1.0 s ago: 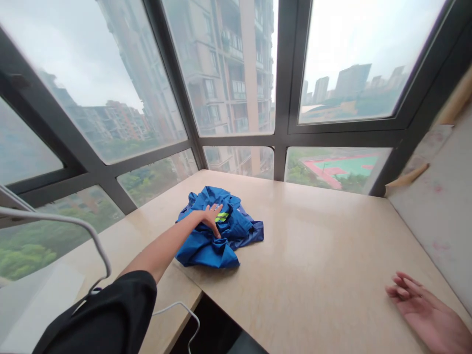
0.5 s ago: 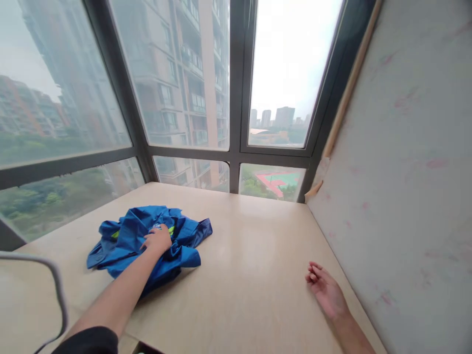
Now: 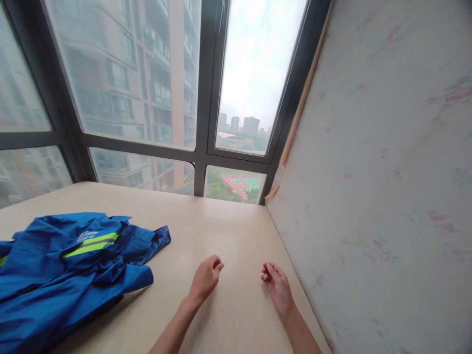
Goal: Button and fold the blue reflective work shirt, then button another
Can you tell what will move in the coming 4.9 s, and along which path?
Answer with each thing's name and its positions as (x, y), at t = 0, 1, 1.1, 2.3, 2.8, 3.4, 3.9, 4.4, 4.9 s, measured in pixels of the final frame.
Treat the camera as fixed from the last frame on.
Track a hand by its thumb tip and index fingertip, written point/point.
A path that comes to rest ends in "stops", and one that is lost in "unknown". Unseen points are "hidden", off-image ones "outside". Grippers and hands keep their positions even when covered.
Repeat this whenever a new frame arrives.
left hand: (219, 262)/(219, 268) (221, 280)/(227, 283) (221, 280)/(227, 282) (221, 283)/(227, 284) (221, 284)/(228, 284) (221, 284)/(228, 284) (221, 284)/(228, 284) (220, 292)/(227, 288) (179, 301)/(187, 295)
right hand: (266, 265)/(264, 265) (258, 279)/(254, 275) (259, 280)/(254, 275) (260, 283)/(262, 286) (259, 282)/(260, 287) stops

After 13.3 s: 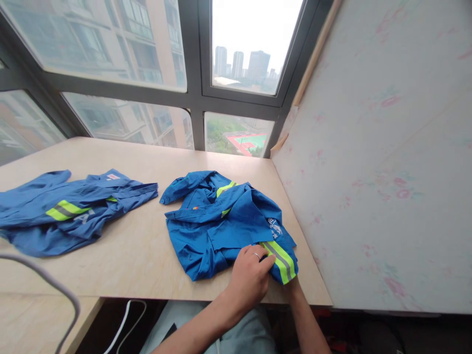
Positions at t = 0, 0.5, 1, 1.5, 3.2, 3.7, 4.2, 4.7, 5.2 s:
bright blue reflective work shirt: (229, 226) (221, 220) (191, 215) (192, 214) (218, 204) (209, 134) (221, 214) (220, 213) (214, 202)
left hand: (264, 271)/(279, 258) (200, 233)/(201, 222) (147, 234)/(143, 225) (205, 211)/(194, 185) (94, 88)/(93, 88) unknown

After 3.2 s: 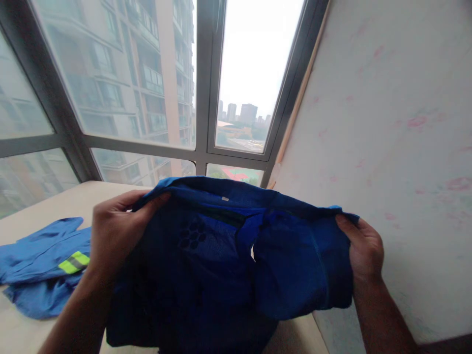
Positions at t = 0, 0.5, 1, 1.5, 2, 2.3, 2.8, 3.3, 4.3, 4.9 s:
bright blue reflective work shirt: (229, 261) (229, 226) (225, 262) (224, 262) (218, 249) (211, 269) (208, 275) (207, 267) (202, 261) (208, 250)
left hand: (168, 197)/(162, 191) (158, 119)/(150, 122) (209, 185)/(199, 187) (184, 188)/(184, 190) unknown
right hand: (333, 218)/(333, 222) (340, 182)/(333, 185) unknown

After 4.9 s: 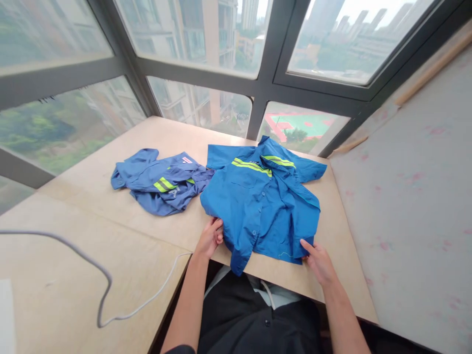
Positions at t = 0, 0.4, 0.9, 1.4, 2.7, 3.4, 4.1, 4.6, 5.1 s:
bright blue reflective work shirt: (262, 199) (264, 203) (260, 205) (262, 202) (253, 217) (255, 209) (257, 215) (258, 218) (259, 206)
left hand: (223, 220)/(219, 215) (215, 207)/(213, 208) (202, 209)/(199, 204) (185, 211)/(177, 208) (256, 238)/(255, 220) (270, 202)/(264, 191) (273, 184)/(271, 180) (271, 171)/(269, 163) (264, 138)/(258, 130)
right hand: (300, 240)/(300, 239) (360, 233)/(354, 224) (291, 235)/(294, 234) (351, 240)/(354, 250) (318, 277)/(328, 290) (353, 283)/(352, 287) (295, 233)/(290, 229) (278, 207)/(278, 198) (279, 208)/(278, 198)

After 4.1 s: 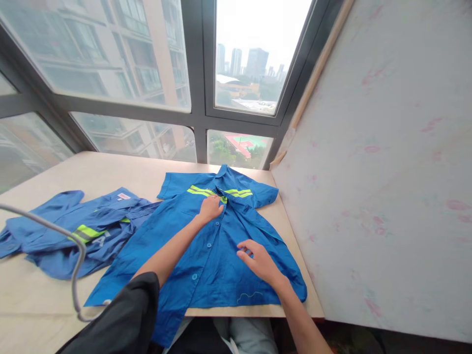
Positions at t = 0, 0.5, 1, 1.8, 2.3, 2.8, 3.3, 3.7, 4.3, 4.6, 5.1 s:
bright blue reflective work shirt: (214, 241) (218, 243) (218, 230) (216, 229) (216, 229) (216, 229) (212, 227) (206, 228) (207, 227) (210, 225) (211, 222)
left hand: (222, 206)/(220, 202) (222, 192)/(219, 185) (210, 163)/(204, 157) (209, 255)/(201, 240) (207, 258)/(197, 244) (212, 262)/(198, 244) (210, 261)/(199, 246) (210, 261)/(200, 245) (203, 277)/(203, 253) (195, 285)/(194, 274) (194, 287)/(196, 286)
right hand: (240, 253)/(236, 249) (231, 228)/(230, 218) (231, 228)/(230, 218) (233, 228)/(234, 218) (234, 219)/(235, 209) (249, 223)/(246, 214) (283, 243)/(286, 233) (251, 281)/(241, 267) (228, 296)/(223, 270) (210, 294)/(207, 264) (211, 291)/(212, 279)

